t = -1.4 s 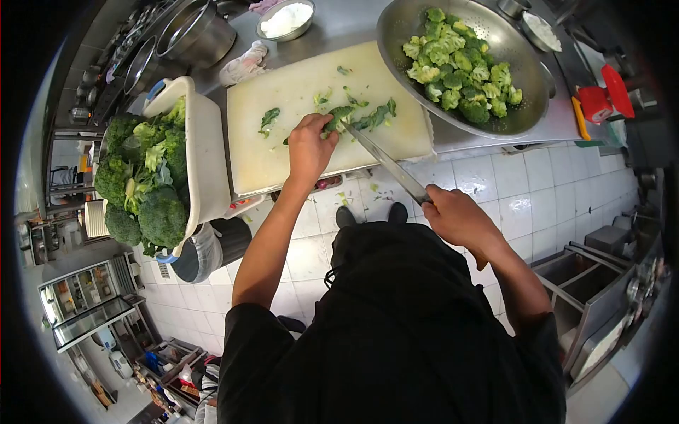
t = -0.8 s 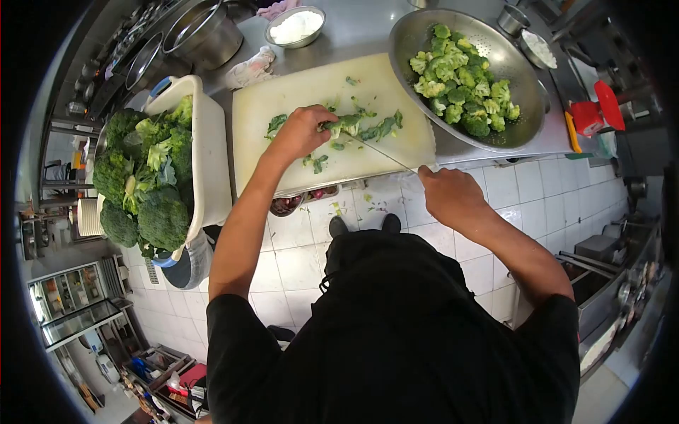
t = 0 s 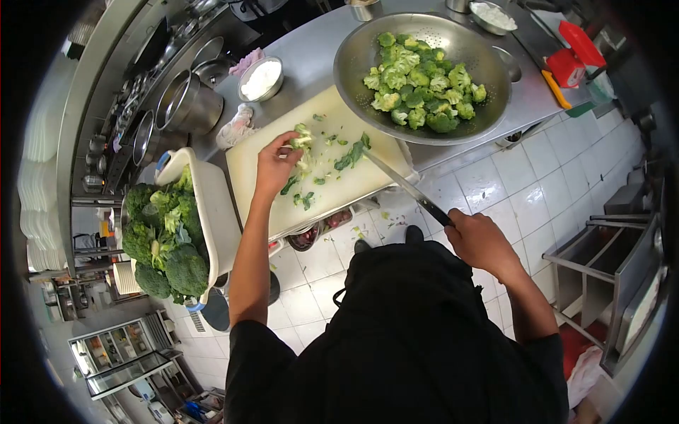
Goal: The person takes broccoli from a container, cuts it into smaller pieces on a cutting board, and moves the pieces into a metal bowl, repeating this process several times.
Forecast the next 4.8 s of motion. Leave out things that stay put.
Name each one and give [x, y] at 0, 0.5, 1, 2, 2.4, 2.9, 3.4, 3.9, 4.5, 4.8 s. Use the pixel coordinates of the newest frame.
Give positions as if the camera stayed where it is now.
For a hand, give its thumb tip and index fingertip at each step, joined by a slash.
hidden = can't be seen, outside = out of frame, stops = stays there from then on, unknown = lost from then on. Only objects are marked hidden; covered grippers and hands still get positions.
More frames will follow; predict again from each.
long knife with orange handle: [414, 192] [416, 184] [370, 177] [346, 179] [340, 166] [324, 159] [295, 151] [294, 150] [294, 144] [283, 140]
small bunch of broccoli florets: [300, 138] [367, 62] hidden hidden hidden hidden hidden hidden hidden hidden
large broccoli head with pale stem: hidden hidden hidden [150, 205] [299, 179] [295, 167] [286, 170] [284, 169] [283, 165] [278, 166]
left hand: [302, 152]/[301, 133] [382, 79]/[369, 53] [146, 233]/[131, 222] [134, 209]/[139, 181] [296, 167]/[301, 154] [298, 179]/[284, 162] [289, 182]/[279, 168] [284, 181]/[276, 165] [277, 180]/[279, 163] [276, 179]/[277, 162]
right hand: [451, 230]/[455, 227] [433, 215]/[439, 215] [388, 207]/[392, 196] [356, 207]/[360, 200] [352, 195]/[361, 191] [335, 181]/[344, 177] [308, 175]/[317, 171] [310, 175]/[316, 169] [308, 172]/[315, 168] [298, 171]/[306, 168]

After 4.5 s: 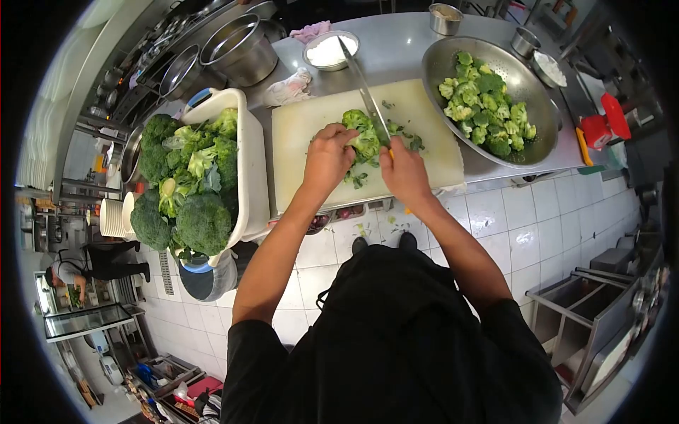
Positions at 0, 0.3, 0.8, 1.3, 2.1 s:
long knife with orange handle: [378, 120] [368, 112] [367, 130] [364, 123] [369, 119]
left hand: [347, 149]/[356, 133] [346, 148]/[353, 131] [347, 147]/[354, 130] [347, 146]/[352, 128] [349, 148]/[344, 126]

